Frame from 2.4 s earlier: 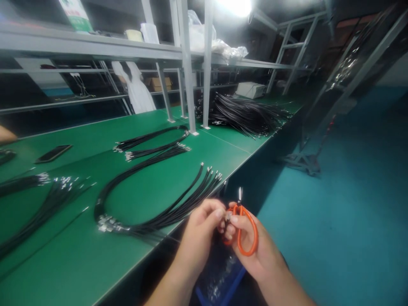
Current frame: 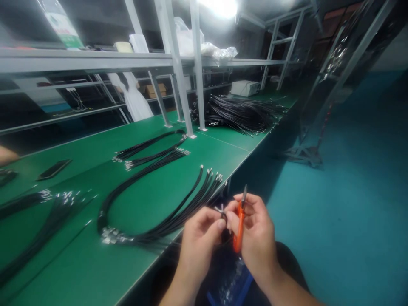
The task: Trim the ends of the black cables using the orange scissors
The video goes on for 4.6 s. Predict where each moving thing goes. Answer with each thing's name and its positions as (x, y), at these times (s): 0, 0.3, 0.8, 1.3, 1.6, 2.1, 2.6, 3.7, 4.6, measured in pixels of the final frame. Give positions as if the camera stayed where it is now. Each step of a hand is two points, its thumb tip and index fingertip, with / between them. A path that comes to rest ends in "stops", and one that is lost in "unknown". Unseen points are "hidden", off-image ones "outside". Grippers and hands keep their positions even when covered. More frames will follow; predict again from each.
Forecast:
orange scissors: (240, 223) (239, 224) (240, 227) (243, 254) (243, 254) (246, 253) (246, 258) (240, 229) (254, 243)
left hand: (221, 220)/(219, 226) (220, 221)/(217, 227) (219, 219)/(217, 226) (217, 218)/(216, 220) (221, 221)/(220, 223) (221, 221)/(220, 222) (219, 221)/(220, 223) (224, 225)/(225, 232) (218, 222)/(220, 229)
right hand: (224, 211)/(233, 200) (225, 221)/(230, 206) (230, 226)/(231, 211) (217, 252)/(221, 243) (215, 242)/(219, 239) (221, 239)/(224, 244) (217, 245)/(224, 243) (224, 218)/(233, 209) (239, 246)/(228, 241)

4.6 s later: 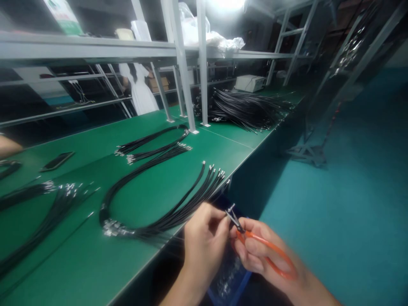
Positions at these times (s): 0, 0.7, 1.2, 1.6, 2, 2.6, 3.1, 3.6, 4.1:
orange scissors: (258, 242) (261, 257) (268, 243) (279, 226) (276, 219) (270, 224) (265, 222) (252, 230) (253, 227)
black cable: (173, 238) (174, 237) (169, 239) (185, 244) hidden hidden hidden hidden hidden
black cable: hidden hidden hidden (175, 226) (181, 223) (184, 236) (182, 235) (180, 235) (178, 238)
left hand: (220, 219)/(222, 226) (220, 219)/(220, 225) (221, 216)/(218, 221) (208, 223)/(212, 223) (224, 213)/(226, 206) (245, 228)/(238, 233) (242, 230)/(240, 236) (235, 221)/(231, 225) (231, 217)/(230, 223)
right hand: (243, 244)/(230, 238) (234, 258)/(236, 248) (248, 239)/(239, 230) (258, 218)/(253, 208) (255, 209)/(259, 201) (248, 212)/(256, 202) (247, 215)/(251, 206) (233, 222)/(240, 211) (235, 221)/(240, 210)

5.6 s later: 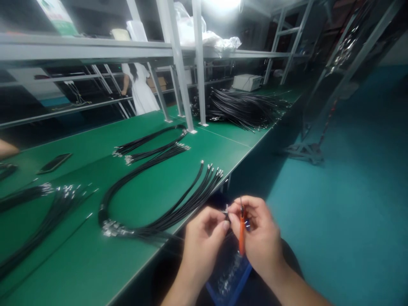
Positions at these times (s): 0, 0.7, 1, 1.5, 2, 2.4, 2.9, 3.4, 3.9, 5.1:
orange scissors: (242, 229) (241, 228) (242, 228) (242, 225) (244, 250) (245, 250) (250, 253) (247, 253) (252, 261) (262, 237)
left hand: (224, 222)/(222, 228) (214, 218)/(219, 206) (214, 216)/(221, 213) (223, 220)/(223, 224) (218, 217)/(218, 218) (223, 220)/(223, 221) (221, 218)/(220, 219) (220, 220)/(221, 224) (219, 219)/(221, 223) (218, 217)/(218, 224)
right hand: (228, 215)/(233, 205) (231, 219)/(231, 209) (232, 220)/(234, 210) (230, 218)/(235, 208) (217, 244)/(220, 240) (215, 238)/(221, 236) (223, 244)/(227, 242) (220, 241)/(224, 241) (231, 258)/(230, 247) (234, 237)/(235, 222)

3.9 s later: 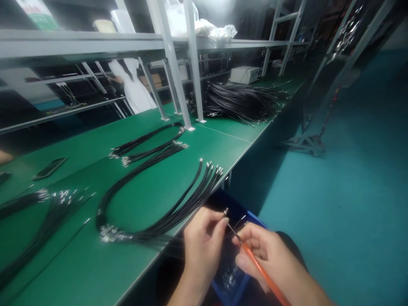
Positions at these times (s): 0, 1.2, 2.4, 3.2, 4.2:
orange scissors: (256, 264) (266, 240) (268, 233) (253, 217) (257, 215)
black cable: (171, 240) (171, 239) (183, 246) hidden hidden
black cable: hidden hidden hidden (177, 226) (179, 235)
left hand: (220, 221)/(222, 225) (219, 218)/(219, 226) (235, 229)/(235, 233) (215, 207)/(217, 201) (235, 221)/(238, 226)
right hand: (233, 262)/(233, 250) (236, 240)/(237, 223) (237, 229)/(239, 217) (236, 208)/(241, 204) (240, 210)/(243, 201)

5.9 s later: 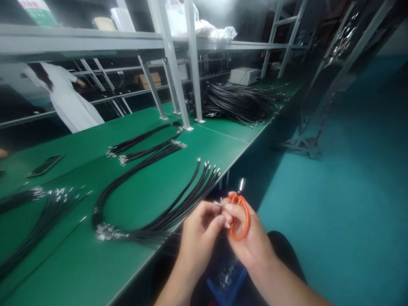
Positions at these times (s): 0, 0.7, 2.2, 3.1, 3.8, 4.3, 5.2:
orange scissors: (238, 212) (237, 221) (249, 255) (250, 236) (257, 239) (252, 234) (263, 226)
left hand: (218, 217)/(218, 216) (222, 218)/(218, 224) (215, 216)/(213, 216) (219, 218)/(219, 222) (216, 217)/(214, 221) (217, 221)/(215, 224) (203, 217)/(207, 217)
right hand: (224, 206)/(228, 198) (222, 216)/(225, 205) (220, 248)/(223, 245) (227, 229)/(234, 216) (229, 240)/(229, 225) (229, 242)/(225, 236) (237, 219)/(238, 215)

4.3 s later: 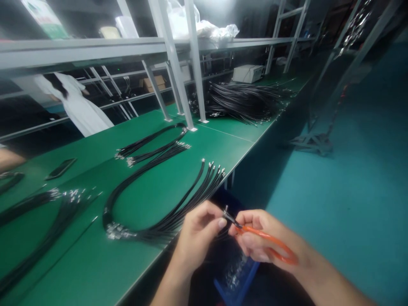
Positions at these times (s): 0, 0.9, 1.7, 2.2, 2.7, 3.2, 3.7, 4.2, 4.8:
orange scissors: (258, 235) (271, 227) (268, 216) (259, 217) (251, 223) (251, 221) (244, 214) (245, 212) (239, 225)
black cable: hidden (175, 221) (182, 232) (181, 234) (177, 236) (177, 236) (172, 236) stops
left hand: (223, 221)/(220, 224) (209, 216)/(213, 217) (242, 218)/(242, 222) (239, 220)/(240, 226) (232, 215)/(232, 221) (224, 215)/(224, 219) (217, 216)/(221, 214) (225, 219)/(224, 225) (227, 221)/(223, 228)
right hand: (235, 243)/(231, 236) (243, 219)/(244, 215) (247, 207)/(255, 197) (242, 210)/(246, 201) (234, 218)/(239, 207) (235, 216)/(238, 206) (230, 210)/(235, 201) (225, 204)/(235, 195) (225, 219)/(227, 205)

